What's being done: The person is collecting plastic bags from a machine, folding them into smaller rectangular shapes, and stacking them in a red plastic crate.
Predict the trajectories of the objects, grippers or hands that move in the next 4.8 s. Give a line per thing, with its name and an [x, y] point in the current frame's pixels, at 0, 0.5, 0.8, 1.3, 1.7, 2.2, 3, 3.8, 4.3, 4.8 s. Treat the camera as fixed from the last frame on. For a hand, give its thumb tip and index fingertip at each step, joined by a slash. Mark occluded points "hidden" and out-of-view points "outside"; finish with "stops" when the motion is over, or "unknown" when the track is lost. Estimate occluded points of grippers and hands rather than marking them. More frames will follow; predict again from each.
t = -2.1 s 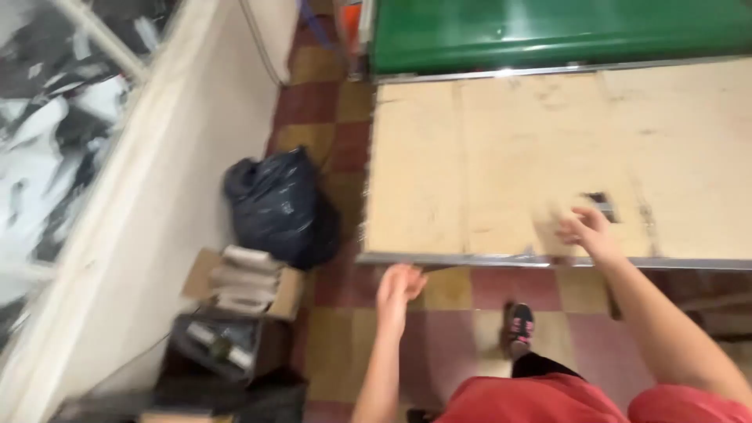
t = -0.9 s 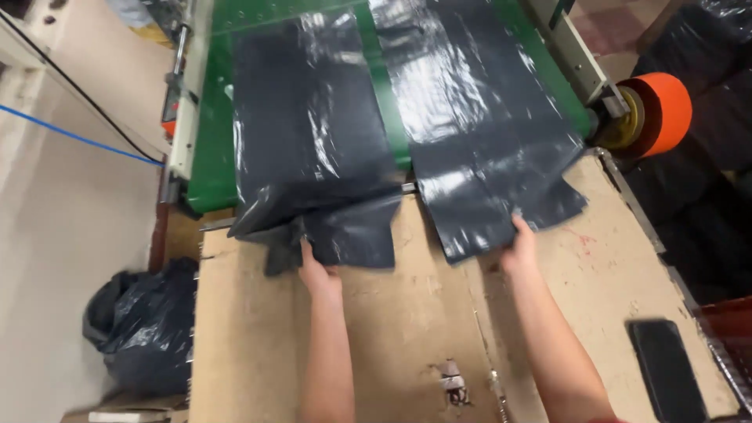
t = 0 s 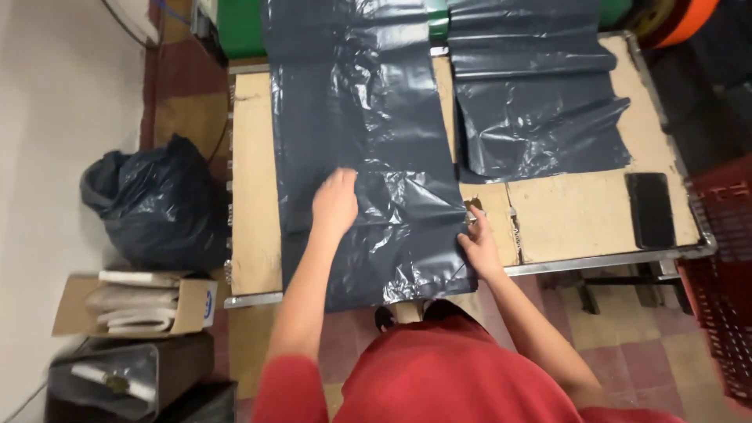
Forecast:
black plastic bag: [367, 147] [360, 153] [362, 162] [363, 149] [365, 151] [387, 183] [380, 148] [373, 144] [388, 184] [389, 186]
left hand: [349, 191]/[353, 178] [344, 228]/[346, 222] [357, 308]/[354, 300] [331, 231]/[306, 209] [329, 261]/[298, 240] [280, 355]/[292, 325] [249, 101]/[275, 123] [381, 119]/[387, 124] [274, 160]/[299, 162] [392, 174]/[380, 149]
right hand: [462, 236]/[475, 203] [464, 227]/[457, 230] [445, 228]/[449, 234] [455, 231]/[453, 220] [448, 236]/[442, 227] [515, 238]/[496, 228] [440, 72]/[445, 71] [410, 55]/[414, 46] [482, 177]/[466, 174] [371, 176]/[375, 144]

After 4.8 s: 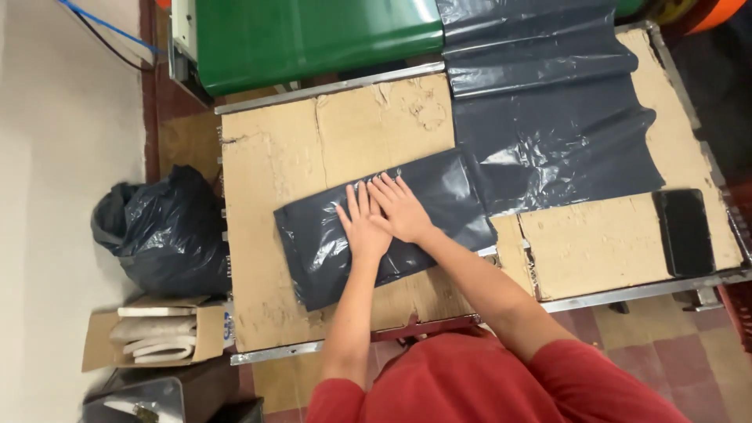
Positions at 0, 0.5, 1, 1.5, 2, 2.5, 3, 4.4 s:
black plastic bag: [385, 227] [387, 221] [390, 254] [351, 260] [331, 264] stops
black plastic bag: [546, 85] [546, 85] [546, 85] [546, 85] [519, 81] [526, 74] [550, 129] [494, 187]
left hand: [388, 214]/[373, 188] [342, 297]/[335, 291] [322, 246]/[350, 271] [294, 267]/[291, 275] [492, 186]/[467, 166] [535, 229]/[515, 177] [460, 271]/[485, 237] [440, 133]/[431, 138]
right hand: [365, 221]/[367, 185] [380, 294]/[364, 257] [424, 292]/[417, 301] [479, 263]/[466, 263] [649, 115]/[678, 112] [641, 128]/[630, 107] outside/[742, 180] [594, 88]/[616, 76]

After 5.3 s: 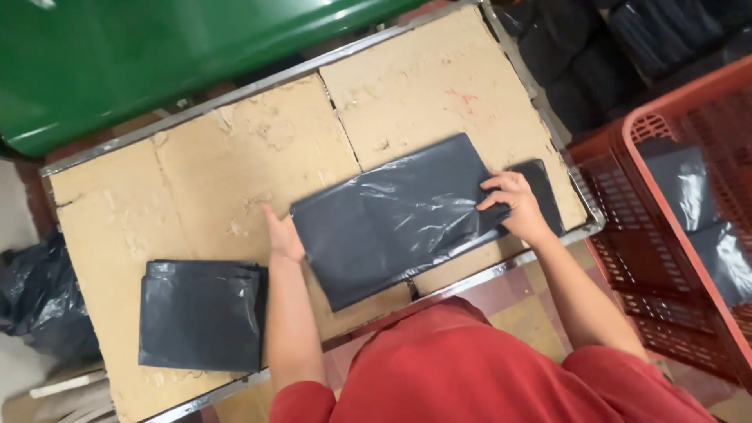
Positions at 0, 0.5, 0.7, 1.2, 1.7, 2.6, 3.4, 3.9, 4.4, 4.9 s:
black plastic bag: [202, 315] [202, 315] [202, 315] [202, 315] [202, 315] hidden hidden hidden [381, 268] outside
black plastic bag: [397, 221] [401, 225] [397, 225] [421, 225] [424, 218] [161, 345] [147, 344] [173, 348] [431, 366] outside
left hand: [267, 202]/[309, 194] [364, 315]/[354, 302] [367, 299]/[360, 301] [360, 190]/[382, 229] [381, 199]/[362, 196] [124, 331]/[108, 335] [166, 325]/[120, 319] [185, 292]/[165, 280] [366, 321]/[292, 267] [578, 299]/[579, 301]
right hand: [480, 210]/[480, 208] [434, 270]/[419, 241] [392, 296]/[378, 262] [446, 264]/[437, 271] [457, 240]/[452, 251] [245, 329]/[255, 319] [229, 384]/[188, 366] [213, 338]/[203, 283] [457, 312]/[460, 314] outside

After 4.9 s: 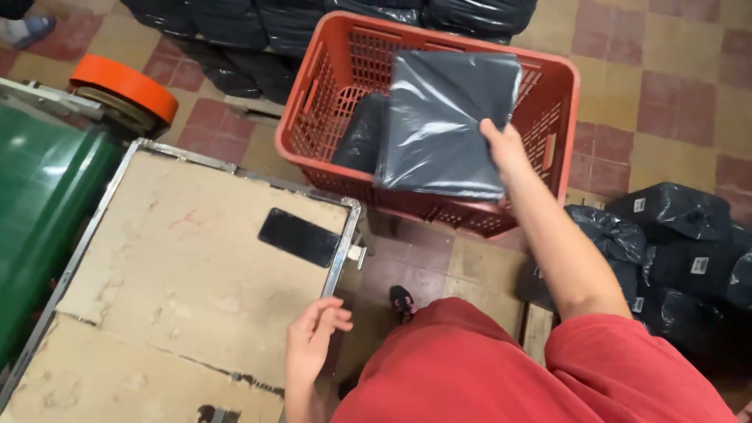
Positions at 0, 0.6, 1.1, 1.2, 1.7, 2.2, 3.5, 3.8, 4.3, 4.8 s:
black plastic bag: [449, 123] [466, 156] [469, 161] [468, 160] [399, 216] hidden hidden hidden hidden hidden
black plastic bag: hidden hidden hidden hidden hidden hidden [26, 205] [64, 234] [160, 245] [160, 245]
left hand: [331, 309]/[340, 305] [328, 298]/[332, 288] [321, 295]/[324, 284] [316, 299]/[319, 289] [259, 393]/[271, 380] outside outside outside outside outside
right hand: [482, 119]/[482, 120] [479, 134]/[492, 149] [493, 160]/[509, 158] [489, 149]/[506, 137] [246, 272]/[235, 248] [191, 390]/[183, 364] [30, 275]/[54, 278] [99, 333]/[101, 349] outside/[208, 418] outside

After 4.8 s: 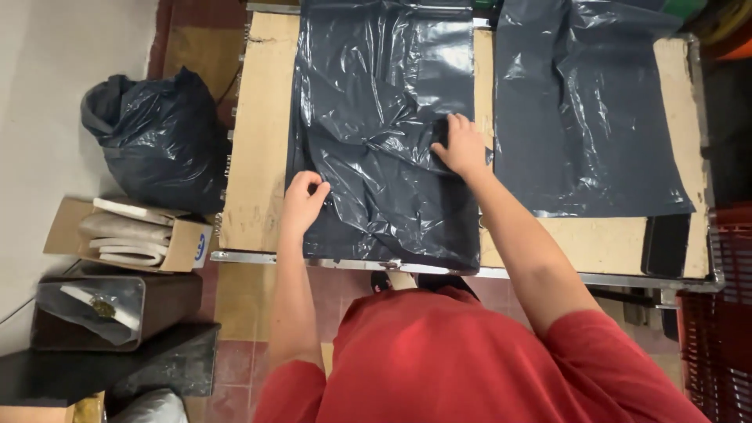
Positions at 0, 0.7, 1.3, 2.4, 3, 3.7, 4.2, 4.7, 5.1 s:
black plastic bag: [388, 127] [387, 127] [385, 120] [393, 114] [413, 166] [395, 117] [397, 111] [405, 130] [401, 159]
left hand: [330, 187]/[323, 184] [302, 170]/[288, 171] [380, 210]/[365, 170] [309, 243]/[315, 228] [252, 320]/[256, 258] [313, 101]/[300, 109] [419, 122]/[403, 91] [354, 101]/[353, 92] [303, 139]/[310, 141]
right hand: [434, 146]/[450, 116] [406, 226]/[397, 215] [447, 192]/[475, 172] [467, 139]/[479, 107] [572, 234]/[566, 227] [466, 81]/[475, 78] [454, 71]/[469, 64] [477, 85]/[485, 79] [488, 163]/[485, 143]

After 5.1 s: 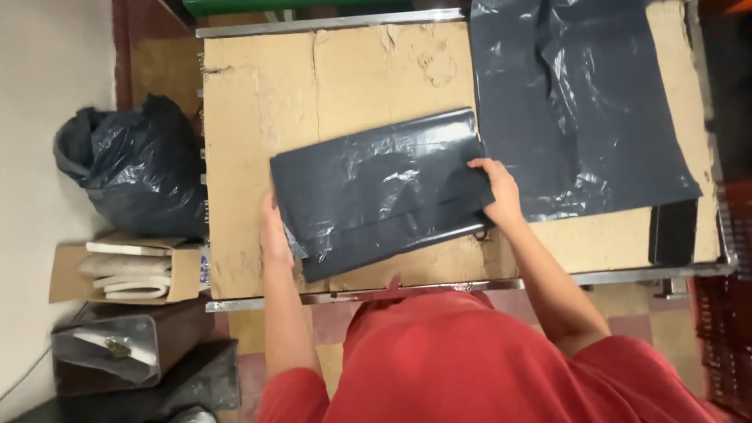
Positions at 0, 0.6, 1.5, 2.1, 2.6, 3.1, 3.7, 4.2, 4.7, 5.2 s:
black plastic bag: [382, 194] [387, 196] [407, 217] [439, 210] [336, 203] [328, 198] stops
black plastic bag: [570, 88] [570, 88] [570, 88] [570, 88] [553, 80] [557, 65] [587, 71] [627, 248] [509, 120] [504, 129]
left hand: [275, 191]/[285, 185] [305, 266]/[308, 260] [400, 279]/[393, 274] [389, 188]/[383, 193] [333, 169]/[320, 157] [556, 232]/[553, 186] [514, 190]/[527, 171] [557, 387]/[533, 401] outside/[467, 15] [462, 56]/[442, 62]
right hand: [474, 184]/[469, 164] [487, 208]/[483, 204] [402, 302]/[393, 281] [473, 249]/[461, 245] [624, 169]/[631, 162] [648, 135]/[663, 142] [747, 105]/outside outside [643, 31]/[643, 32] [612, 42]/[639, 37]

